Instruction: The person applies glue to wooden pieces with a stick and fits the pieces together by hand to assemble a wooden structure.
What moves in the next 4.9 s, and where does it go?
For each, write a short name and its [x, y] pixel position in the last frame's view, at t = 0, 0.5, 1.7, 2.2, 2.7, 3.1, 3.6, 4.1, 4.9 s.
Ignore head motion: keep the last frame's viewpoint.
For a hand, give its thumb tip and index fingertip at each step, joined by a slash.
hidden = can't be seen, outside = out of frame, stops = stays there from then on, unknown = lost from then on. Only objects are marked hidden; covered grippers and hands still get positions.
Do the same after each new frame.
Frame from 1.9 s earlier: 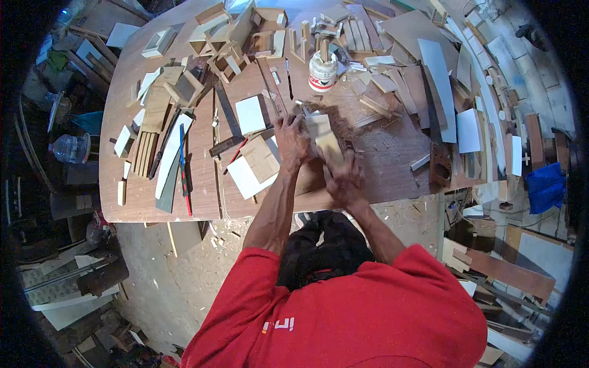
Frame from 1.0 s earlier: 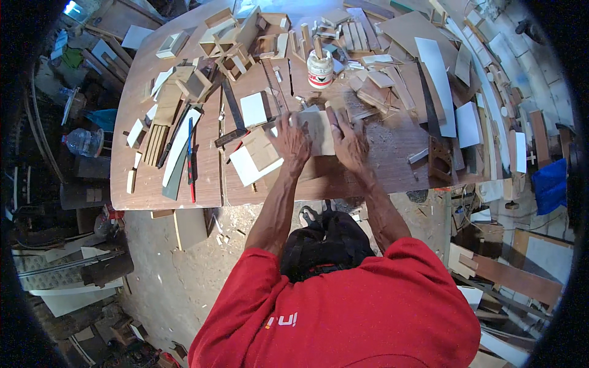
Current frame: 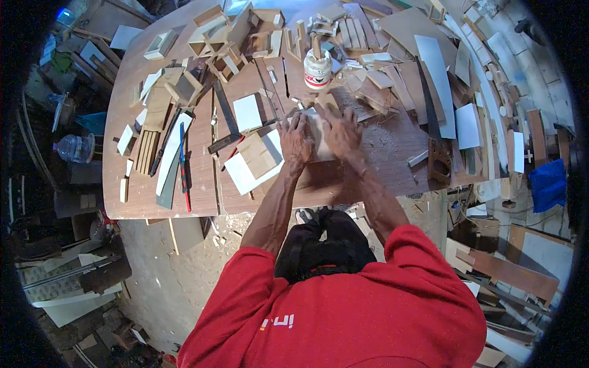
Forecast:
wooden sanding block: [328, 109] [369, 129] stops
small wooden panel with one white face: [259, 155] [259, 155] hidden [306, 124] [317, 126] [315, 129] [308, 123] [299, 118] [300, 115]
white laminate sheet: [246, 173] [246, 173] [274, 142] [254, 160] stops
left hand: [309, 137]/[303, 113] [303, 156]/[305, 111] [276, 176]/[252, 133] [317, 149]/[279, 110] [328, 153]/[291, 110] [322, 156]/[289, 113] [313, 169]/[279, 120] [310, 169]/[274, 124] [310, 165]/[275, 126]
right hand: [327, 124]/[326, 107] [369, 135]/[378, 123] [327, 139]/[323, 123] [329, 135]/[336, 123] [326, 139]/[332, 132] [323, 142]/[331, 136] [324, 125]/[325, 115] [314, 119]/[314, 106] [316, 116]/[312, 100]

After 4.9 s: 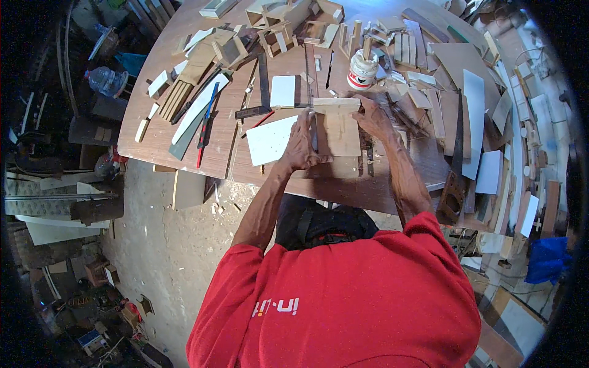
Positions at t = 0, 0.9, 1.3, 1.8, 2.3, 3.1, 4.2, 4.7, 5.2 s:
square plywood board: [339, 135] [337, 136] [335, 136] [333, 136] [337, 136] [359, 134] [343, 92] [354, 108] [357, 112]
left hand: [331, 159]/[310, 110] [335, 112]/[334, 104] [330, 113]/[323, 108] [329, 111]/[330, 100] [330, 117]/[334, 95] [344, 123]/[340, 95] [358, 125]/[326, 97] [363, 121]/[338, 117] [352, 118]/[339, 120]
right hand: [351, 115]/[352, 99] [352, 149]/[365, 133] [346, 149]/[349, 133] [345, 150]/[347, 133] [349, 146]/[348, 139] [377, 136]/[377, 124] [343, 154]/[352, 130] [348, 144]/[356, 128] [347, 142]/[352, 126]

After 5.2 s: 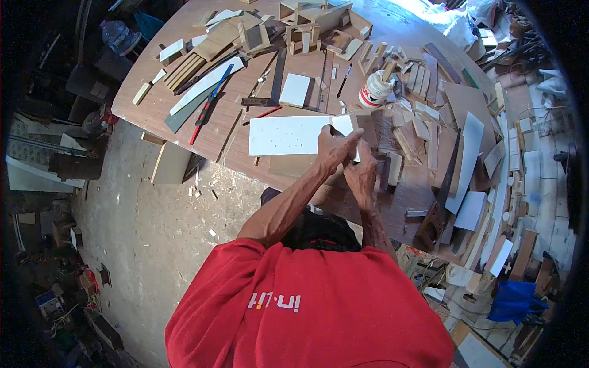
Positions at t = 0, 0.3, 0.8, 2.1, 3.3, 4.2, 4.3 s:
square plywood board: [364, 127] [364, 126] [367, 120] [347, 134] stops
small wooden panel with one white face: [343, 126] [344, 126] [351, 134] [317, 126] [318, 113] stops
left hand: [357, 132]/[344, 130] [358, 133]/[344, 131] [367, 149]/[345, 124] [319, 114]/[325, 120] [325, 118]/[321, 115] [326, 119]/[313, 117] [327, 119]/[314, 117]
right hand: [347, 153]/[355, 139] [347, 153]/[355, 141] [350, 155]/[354, 149] [361, 143]/[365, 132] [349, 143]/[355, 137] [387, 107]/[399, 98] [392, 98]/[403, 89]

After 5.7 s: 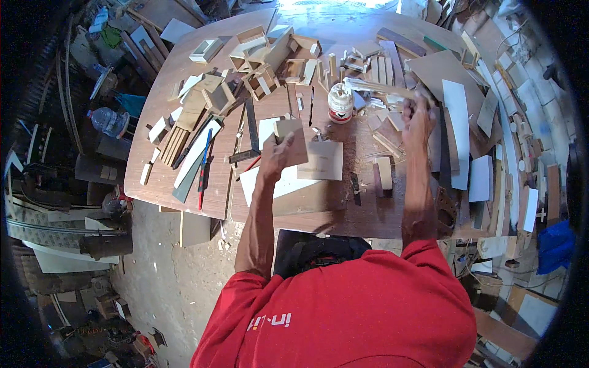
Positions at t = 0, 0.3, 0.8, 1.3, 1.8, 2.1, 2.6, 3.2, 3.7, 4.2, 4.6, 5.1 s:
small wooden panel with one white face: [292, 142] [305, 128] [310, 136] [323, 139] [321, 139] [315, 134] [315, 139] [311, 138] [310, 132] [313, 136] [307, 131] [318, 142]
wooden glue stick: [381, 88] [360, 113] [344, 134] [347, 126] [338, 127] [343, 137] [350, 130] [351, 123] [352, 123] [342, 123] [359, 123] [342, 104]
left hand: [291, 135]/[290, 134] [292, 120]/[301, 117] [297, 121]/[312, 126] [312, 127]/[325, 133] [312, 129]/[325, 133] [309, 128]/[318, 127] [310, 129]/[324, 127] [309, 130]/[324, 127] [305, 128]/[324, 125] [308, 130]/[326, 127] [302, 127]/[318, 124] [316, 136]/[328, 132]
right hand: [416, 93]/[413, 94] [397, 127]/[390, 124] [380, 152]/[376, 149] [369, 154]/[365, 144] [360, 157]/[359, 148] [368, 169]/[367, 161] [370, 161]/[368, 153] [375, 154]/[373, 147] [373, 160]/[372, 151] [364, 153]/[363, 137] [374, 160]/[375, 146] [357, 140]/[357, 128]

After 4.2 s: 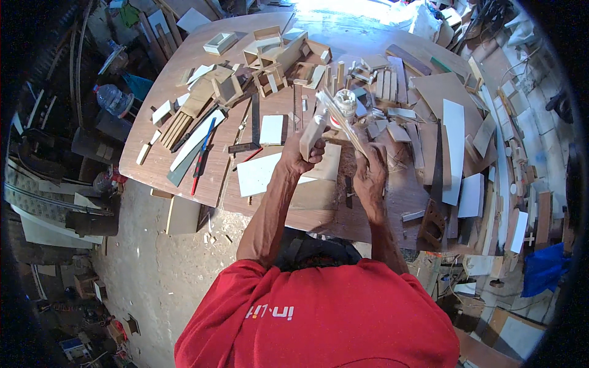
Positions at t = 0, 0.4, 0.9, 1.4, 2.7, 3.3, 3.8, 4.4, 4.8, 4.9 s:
wooden glue stick: [343, 123] [358, 126] [345, 106] [345, 123] [349, 132] [336, 138] [337, 141] [341, 125] [337, 146] [339, 151]
left hand: [309, 128]/[327, 127] [304, 125]/[320, 124] [316, 134]/[328, 133] [304, 128]/[318, 129] [301, 131]/[315, 129] [299, 129]/[311, 129] [295, 120]/[307, 129] [303, 131]/[315, 129] [299, 133]/[309, 129] [300, 132]/[310, 130]
right hand: [361, 155]/[361, 140] [370, 163]/[372, 150] [355, 141]/[356, 131] [370, 152]/[366, 141] [374, 153]/[370, 148] [364, 165]/[361, 154] [369, 167]/[366, 156] [370, 155]/[367, 142] [369, 166]/[363, 156] [373, 170]/[368, 162]

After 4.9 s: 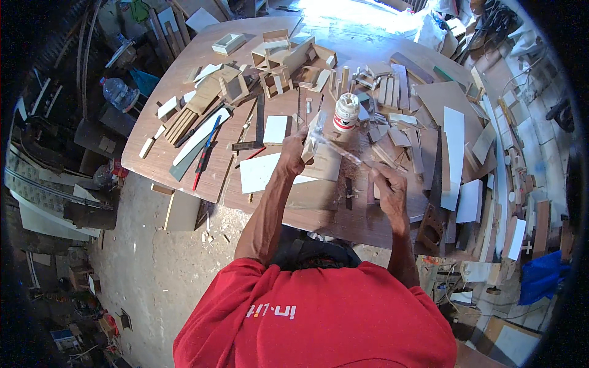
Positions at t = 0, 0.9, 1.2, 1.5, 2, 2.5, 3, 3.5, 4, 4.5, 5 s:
small wooden panel with one white face: [314, 137] [317, 136] [316, 136] [321, 144] [315, 144] [290, 149] [294, 144] [298, 145] [299, 144] [300, 153] [300, 151]
wooden glue stick: [342, 151] [340, 161] [344, 152] [356, 129] [347, 136] [367, 157] [366, 164] [369, 164] [375, 122] [359, 98] [357, 103]
left hand: [305, 132]/[315, 131] [310, 132]/[319, 130] [310, 135]/[319, 132] [315, 137]/[325, 140] [309, 136]/[318, 143] [289, 141]/[282, 136] [297, 145]/[286, 137] [300, 148]/[291, 139] [303, 153]/[295, 138] [309, 165]/[284, 140] [304, 178]/[277, 154]
right hand: [375, 171]/[369, 163] [372, 182]/[367, 172] [372, 179]/[369, 168] [375, 159]/[375, 146] [369, 162]/[366, 150] [378, 175]/[378, 168] [379, 186]/[379, 179] [381, 187]/[380, 180] [386, 145]/[388, 136] [373, 115]/[373, 107] [363, 127]/[372, 111]

